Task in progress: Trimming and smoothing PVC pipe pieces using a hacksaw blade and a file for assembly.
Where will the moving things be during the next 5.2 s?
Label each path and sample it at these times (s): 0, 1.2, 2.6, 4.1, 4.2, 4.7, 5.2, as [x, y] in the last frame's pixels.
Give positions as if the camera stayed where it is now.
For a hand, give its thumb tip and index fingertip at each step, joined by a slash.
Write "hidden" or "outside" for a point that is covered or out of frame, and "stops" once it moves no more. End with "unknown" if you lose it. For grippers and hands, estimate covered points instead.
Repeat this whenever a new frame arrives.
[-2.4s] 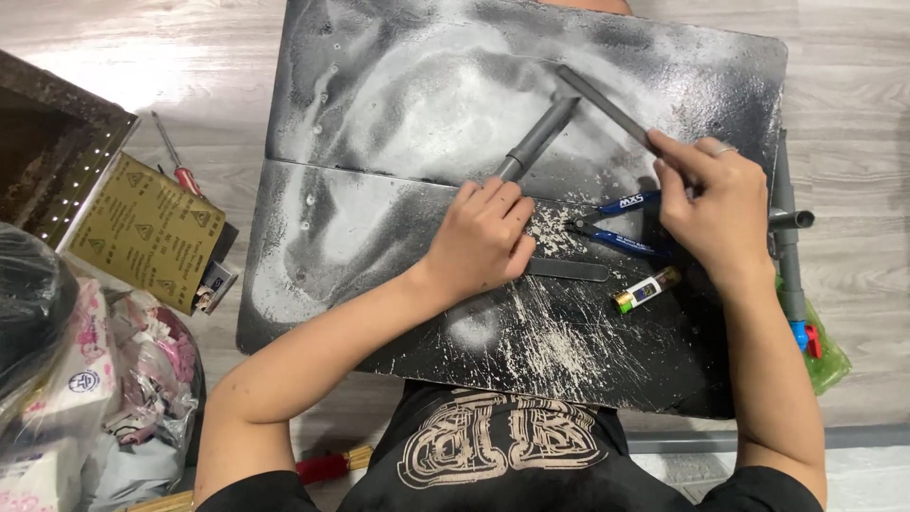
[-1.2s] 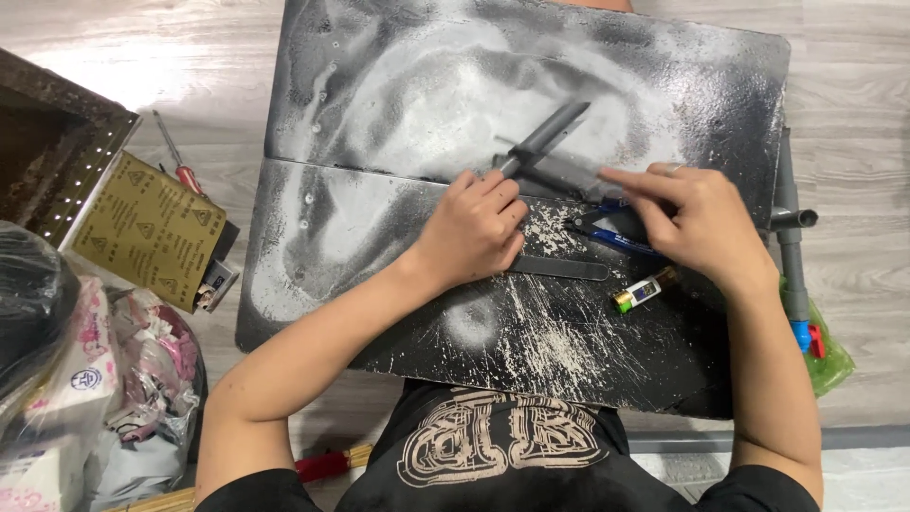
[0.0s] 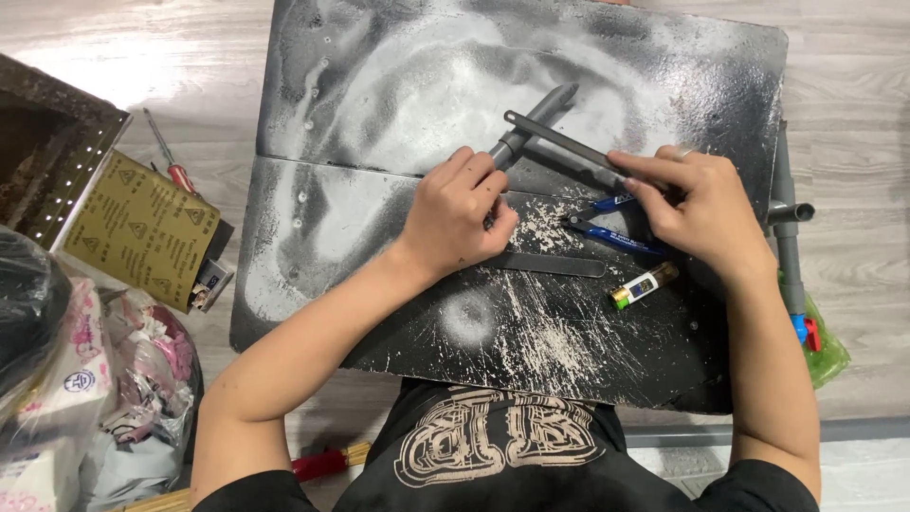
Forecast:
grey PVC pipe with tee and slanted tip: [502, 152] [499, 162] [534, 185] [538, 188] [538, 189] [541, 206] [542, 208]
hacksaw blade: [609, 162] [618, 146] [660, 141] stops
left hand: [501, 198]/[502, 188] [488, 190]/[477, 160] [497, 199]/[518, 167] [501, 200]/[524, 181] [503, 201]/[524, 183] [498, 205]/[532, 192] [499, 209]/[532, 197]
right hand: [631, 182]/[611, 159] [632, 178]/[616, 151] [662, 186]/[656, 166] [644, 172]/[661, 177] [637, 177]/[656, 178] [626, 195]/[642, 178] [615, 213]/[636, 191]

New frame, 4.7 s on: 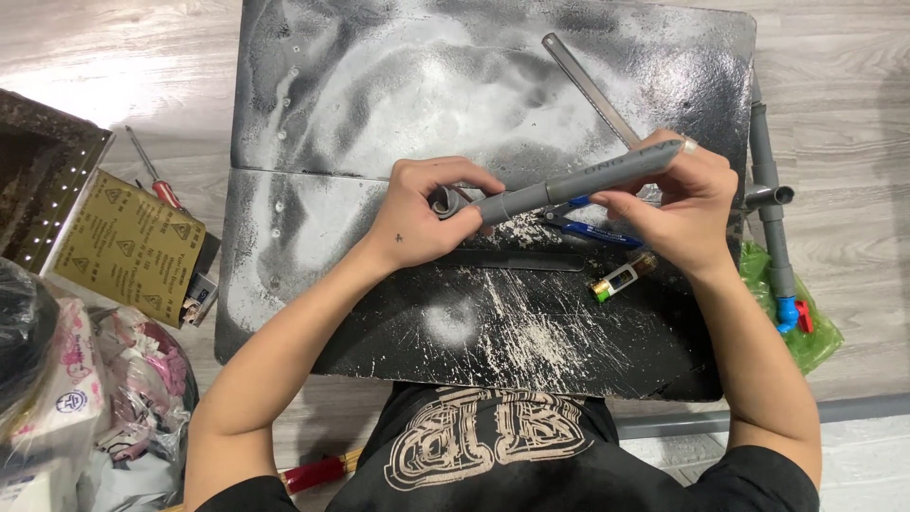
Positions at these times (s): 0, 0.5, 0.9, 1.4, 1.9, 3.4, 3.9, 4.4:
grey PVC pipe with tee and slanted tip: [512, 203] [513, 205] [516, 202] [481, 144] [472, 138] [505, 171] [483, 175] [471, 159]
flat black file: [510, 259] [510, 259] [510, 259] [510, 259] [516, 268] [561, 142] [582, 142] [547, 158]
left hand: [469, 205]/[501, 190] [470, 208]/[501, 195] [483, 212]/[506, 192] [460, 176]/[466, 135] [465, 170]/[458, 131] [491, 200]/[499, 158] [471, 195]/[467, 165] [469, 173]/[472, 149]
right hand: [597, 188]/[611, 170] [586, 206]/[605, 183] [579, 191]/[602, 170] [615, 149]/[613, 180] [534, 261]/[535, 261] [585, 167]/[569, 139] [587, 169]/[583, 135] [562, 183]/[551, 159]

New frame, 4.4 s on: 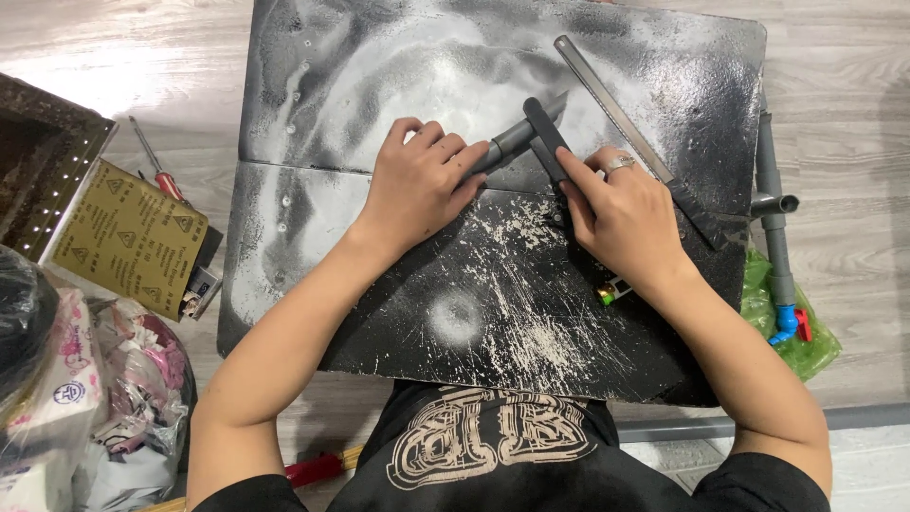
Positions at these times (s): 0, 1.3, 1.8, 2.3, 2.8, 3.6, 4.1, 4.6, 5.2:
grey PVC pipe with tee and slanted tip: [481, 158] [493, 166] [510, 190] [493, 170] [499, 183] [489, 171] [495, 177] [496, 195] [493, 194]
flat black file: [557, 159] [547, 149] [567, 126] [541, 158] [595, 105] [596, 125] [537, 180] [595, 159] [599, 155]
left hand: [478, 172]/[483, 148] [494, 172]/[506, 157] [513, 195]/[523, 185] [498, 177]/[505, 165] [501, 190]/[511, 175] [493, 180]/[497, 164] [498, 185]/[514, 158] [513, 202]/[512, 183] [499, 201]/[509, 179]
right hand: [571, 184]/[562, 160] [574, 189]/[549, 162] [593, 166]/[569, 134] [563, 197]/[541, 167] [611, 160]/[596, 115] [630, 151]/[605, 135] [526, 239]/[519, 243] [567, 193]/[562, 193] [577, 185]/[560, 183]

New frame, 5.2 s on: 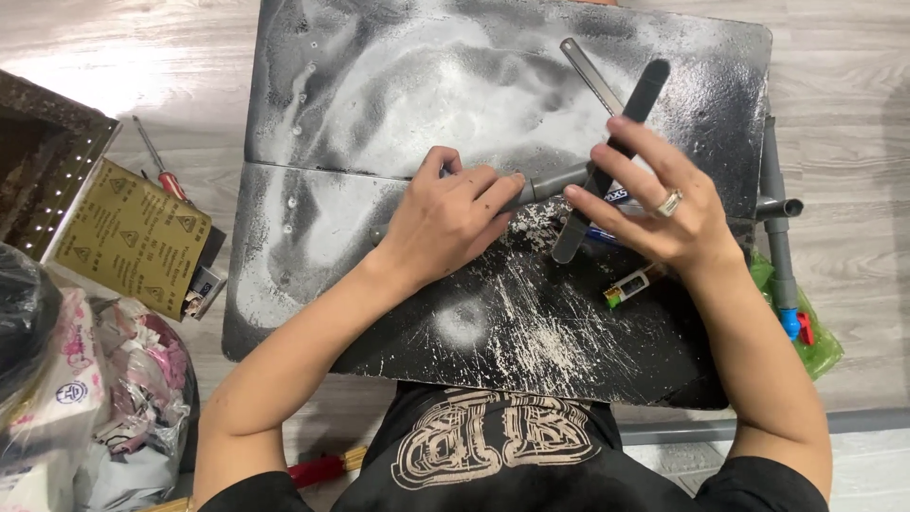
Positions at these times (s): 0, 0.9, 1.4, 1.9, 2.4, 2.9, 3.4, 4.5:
grey PVC pipe with tee and slanted tip: [503, 198] [505, 198] [496, 189] [507, 195] [502, 190] [498, 194] [504, 211] [500, 224]
flat black file: [611, 161] [541, 208] [617, 138] [569, 189] [549, 183] [617, 158] [546, 209] [553, 203]
left hand: [509, 205]/[520, 184] [518, 196]/[525, 180] [512, 193]/[516, 173] [516, 197]/[531, 177] [520, 201]/[519, 174] [523, 205]/[517, 179] [516, 224]/[523, 192] [522, 219]/[534, 206]
right hand: [587, 190]/[571, 188] [505, 239]/[509, 228] [605, 142]/[583, 140] [547, 215]/[523, 229] [535, 218]/[510, 230] [573, 184]/[553, 192] [522, 246]/[505, 247] [532, 250]/[509, 247]

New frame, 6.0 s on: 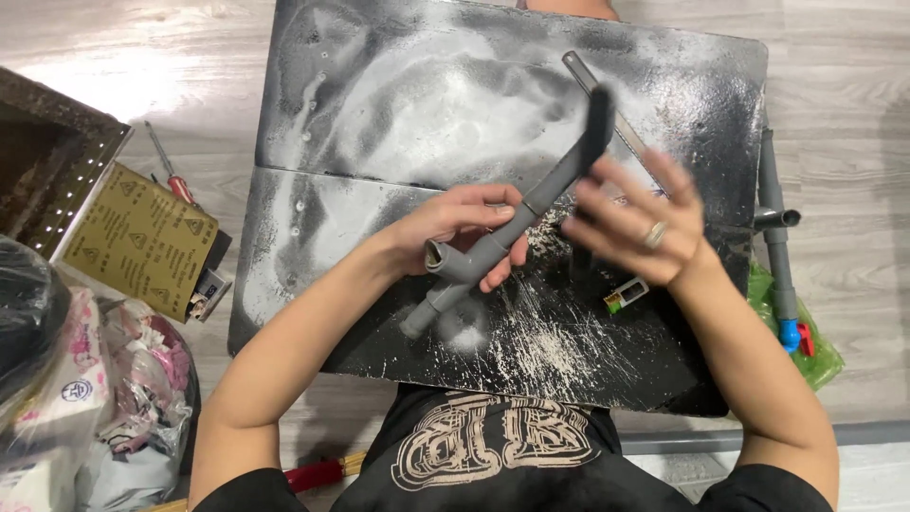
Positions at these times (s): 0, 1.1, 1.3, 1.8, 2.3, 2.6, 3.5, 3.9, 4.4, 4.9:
grey PVC pipe with tee and slanted tip: [496, 245] [505, 247] [493, 208] [507, 180] [527, 169] [524, 173] [523, 165] stops
flat black file: [590, 164] [632, 126] [616, 148] [610, 190] stops
left hand: [511, 210]/[529, 223] [517, 217]/[532, 228] [498, 172]/[520, 171] [491, 163]/[482, 145] [466, 147]/[489, 132] [467, 151]/[487, 139] [538, 217]/[545, 198] [530, 208]/[533, 194] [516, 204]/[497, 229] [516, 199]/[496, 224]
right hand: [580, 232]/[557, 221] [624, 154]/[607, 157] [620, 155]/[603, 160] [546, 253]/[558, 177] [578, 212]/[592, 181] [572, 212]/[584, 181] [587, 201]/[562, 177] [584, 203]/[559, 176] [581, 202]/[551, 177] [583, 207]/[550, 180]

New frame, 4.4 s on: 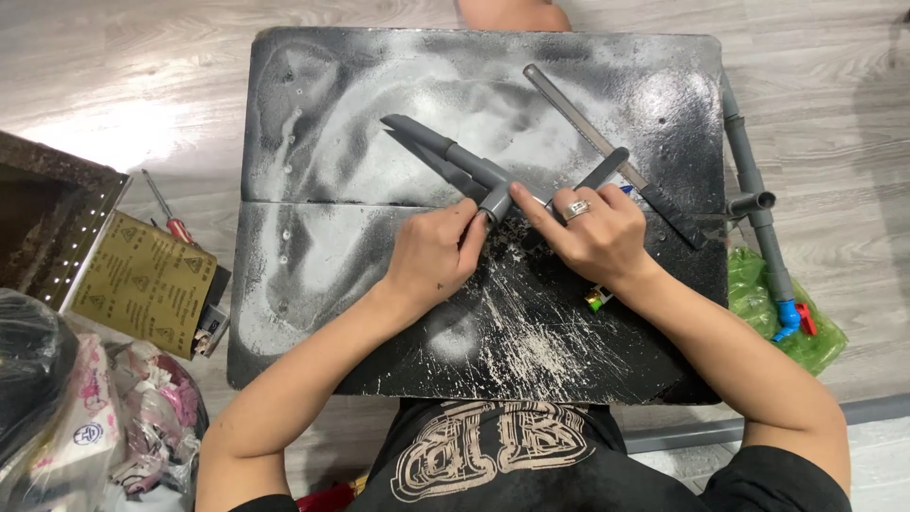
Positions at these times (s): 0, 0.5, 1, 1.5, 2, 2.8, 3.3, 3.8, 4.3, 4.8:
grey PVC pipe with tee and slanted tip: [488, 174] [488, 171] [490, 174] [523, 114] [645, 57] [652, 141] stops
PVC pipe assembly with blue and red tap: [752, 203] [752, 203] [752, 203] [752, 203] [752, 203] [752, 203] [755, 193] [770, 196] outside [890, 58]
left hand: [485, 213]/[470, 238] [484, 208]/[469, 234] [495, 222]/[476, 221] [471, 223]/[483, 209] [483, 220]/[484, 218] [488, 217]/[499, 213] [489, 217]/[500, 212] [486, 217]/[498, 211] [484, 217]/[495, 211] [497, 209]/[498, 188]
right hand: [547, 205]/[515, 184] [550, 209]/[516, 186] [525, 215]/[525, 177] [562, 173]/[566, 127] [666, 125]/[695, 73] [710, 257]/[769, 222] [689, 216]/[710, 213] [717, 218]/[723, 210] [886, 191]/[892, 179] [841, 125]/[865, 74]

